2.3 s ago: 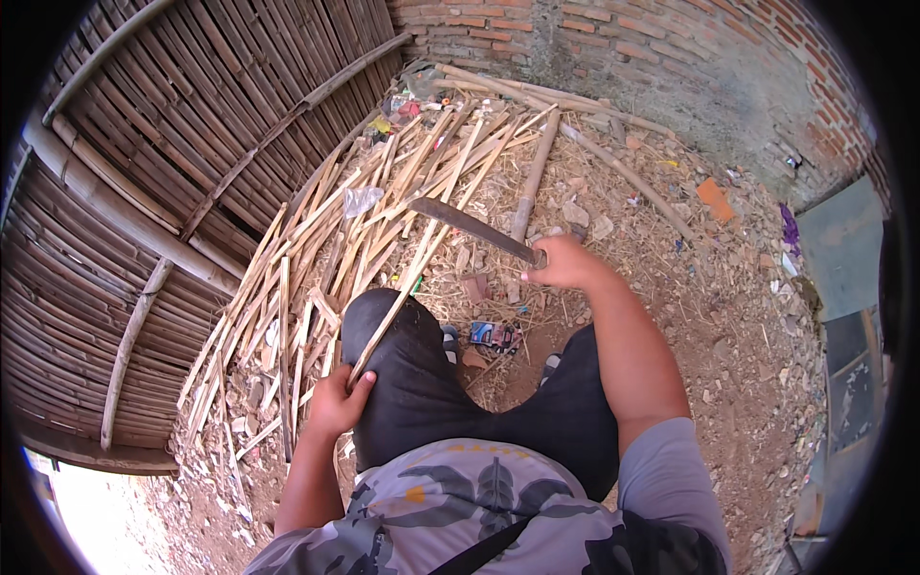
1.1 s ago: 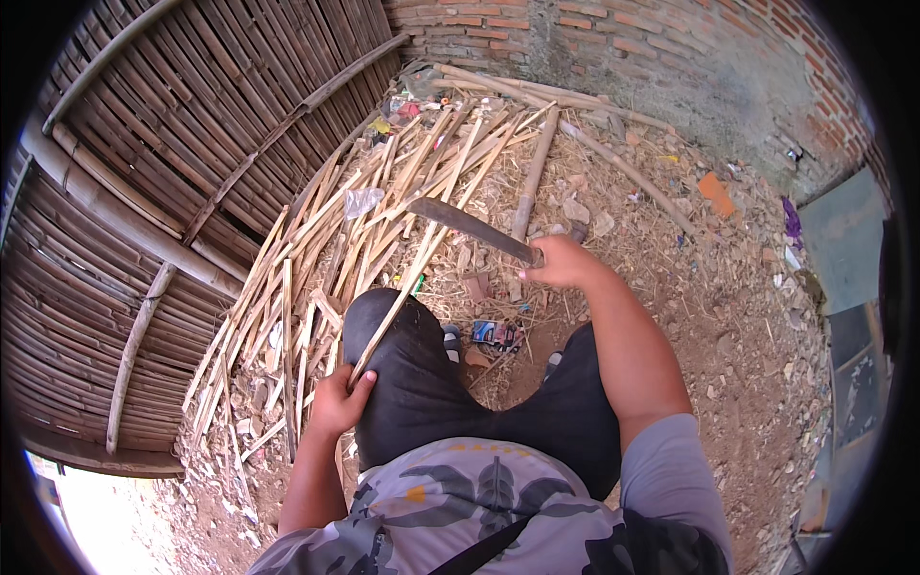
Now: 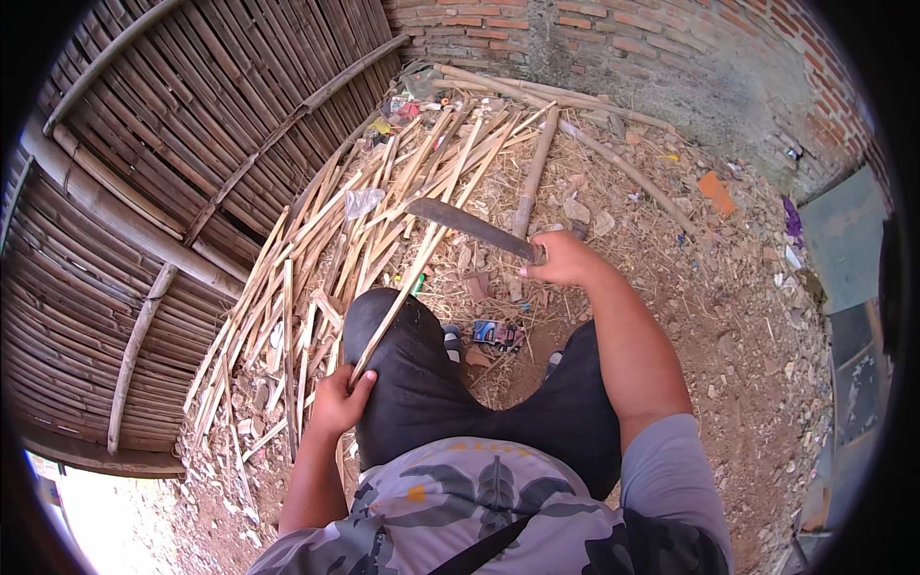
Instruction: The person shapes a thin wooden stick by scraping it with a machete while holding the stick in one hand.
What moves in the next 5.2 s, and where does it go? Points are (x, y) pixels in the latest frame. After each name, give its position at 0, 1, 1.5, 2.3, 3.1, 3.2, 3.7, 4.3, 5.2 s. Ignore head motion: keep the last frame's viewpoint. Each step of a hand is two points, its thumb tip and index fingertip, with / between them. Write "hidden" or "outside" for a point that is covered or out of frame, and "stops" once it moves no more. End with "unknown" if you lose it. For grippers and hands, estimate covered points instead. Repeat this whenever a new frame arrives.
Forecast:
right hand: (523, 276)/(534, 260) (523, 277)/(533, 260) (525, 280)/(531, 261) (523, 281)/(532, 262) (522, 282)/(530, 262) (522, 277)/(530, 256) (523, 260)/(532, 242) (529, 259)/(535, 240) (528, 263)/(536, 248)

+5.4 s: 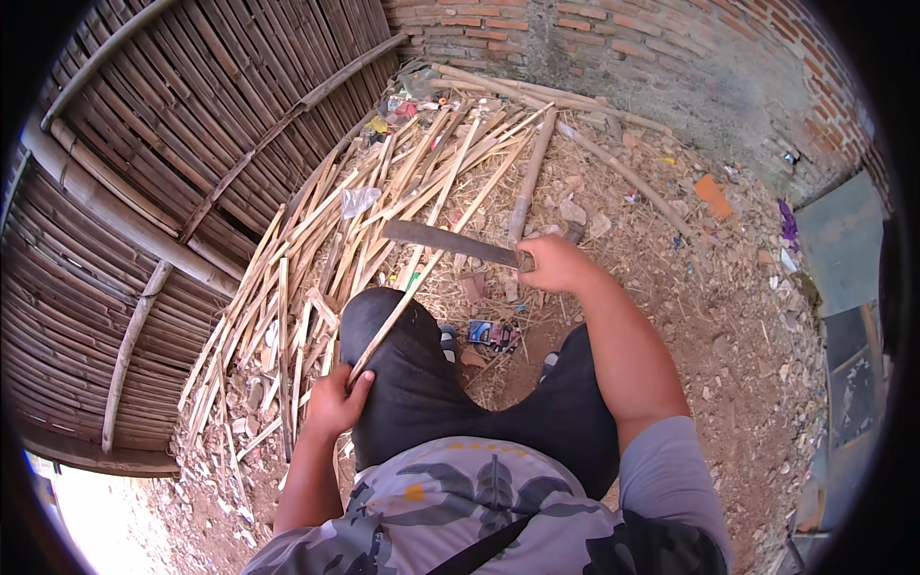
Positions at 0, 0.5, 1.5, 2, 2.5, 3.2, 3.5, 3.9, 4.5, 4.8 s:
machete: (466, 246) (464, 257) (473, 249) (483, 229) (481, 240) (476, 240) (472, 238) (472, 241) (480, 236) (468, 248)

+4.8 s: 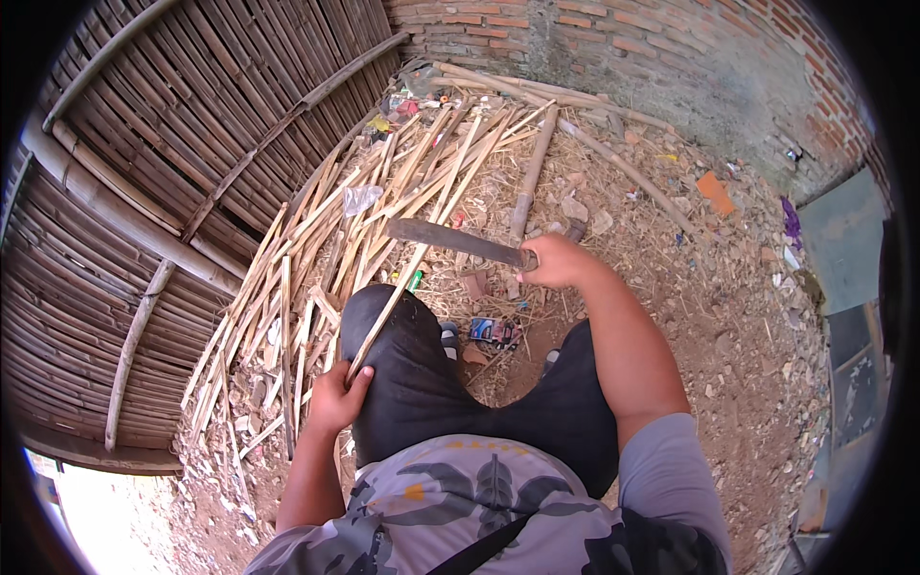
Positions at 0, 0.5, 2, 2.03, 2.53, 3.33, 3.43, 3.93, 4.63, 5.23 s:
machete: (469, 244) (483, 232) (485, 227) (498, 207) (486, 218) (481, 243) (488, 230) (491, 248) (463, 265) (498, 213)
thin wooden stick: (417, 259) (422, 258) (421, 257) (421, 255) (421, 255) (436, 270) (436, 270) (468, 263) (461, 239) (451, 225)
left hand: (370, 370)/(351, 387) (371, 369)/(352, 387) (371, 369)/(351, 387) (371, 369)/(352, 386) (372, 369)/(349, 387) (372, 375)/(347, 372) (376, 375)/(348, 365) (386, 367)/(356, 337) (382, 362)/(355, 322) (387, 362)/(347, 312)
right hand: (521, 281)/(523, 260) (528, 278)/(532, 254) (531, 273)/(534, 250) (533, 267)/(537, 245) (522, 269)/(532, 248) (528, 282)/(534, 261) (531, 278)/(539, 259) (543, 283)/(559, 266) (520, 293)/(528, 273) (537, 263)/(546, 250)

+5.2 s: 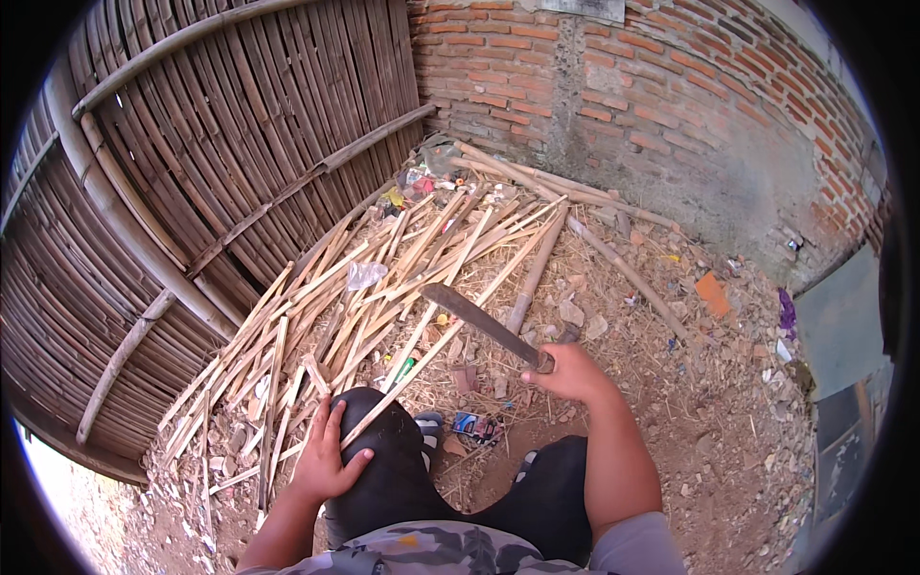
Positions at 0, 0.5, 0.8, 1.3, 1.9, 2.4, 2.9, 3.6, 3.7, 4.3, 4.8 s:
machete: (494, 329) (484, 349) (468, 361) (466, 361) (447, 381) (448, 379) (450, 378) (485, 338) (483, 338) (478, 343) (474, 346)
thin wooden stick: (447, 336) (423, 338) (425, 342) (416, 373) (429, 369) (440, 365) stops
left hand: (370, 454)/(339, 402) (381, 452)/(352, 401) (371, 444)/(355, 404) (345, 457)/(323, 462) (348, 461)/(333, 473) (352, 457)/(338, 469) stops
right hand: (525, 382)/(535, 367) (523, 396)/(532, 377) (517, 399)/(525, 379) (518, 397)/(529, 380) (505, 404)/(512, 384) (501, 405)/(509, 385) (501, 405)/(508, 386) (515, 387)/(526, 372) (514, 388)/(525, 372) (512, 392)/(522, 375) (509, 394)/(519, 376)

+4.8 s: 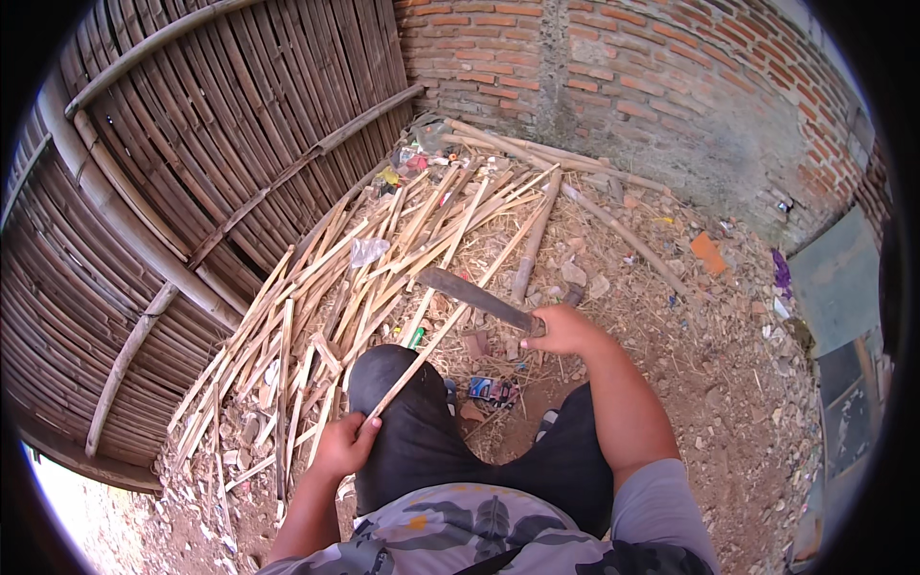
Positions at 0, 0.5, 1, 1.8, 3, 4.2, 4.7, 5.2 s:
machete: (487, 302) (491, 303) (491, 302) (476, 317) (482, 305) stops

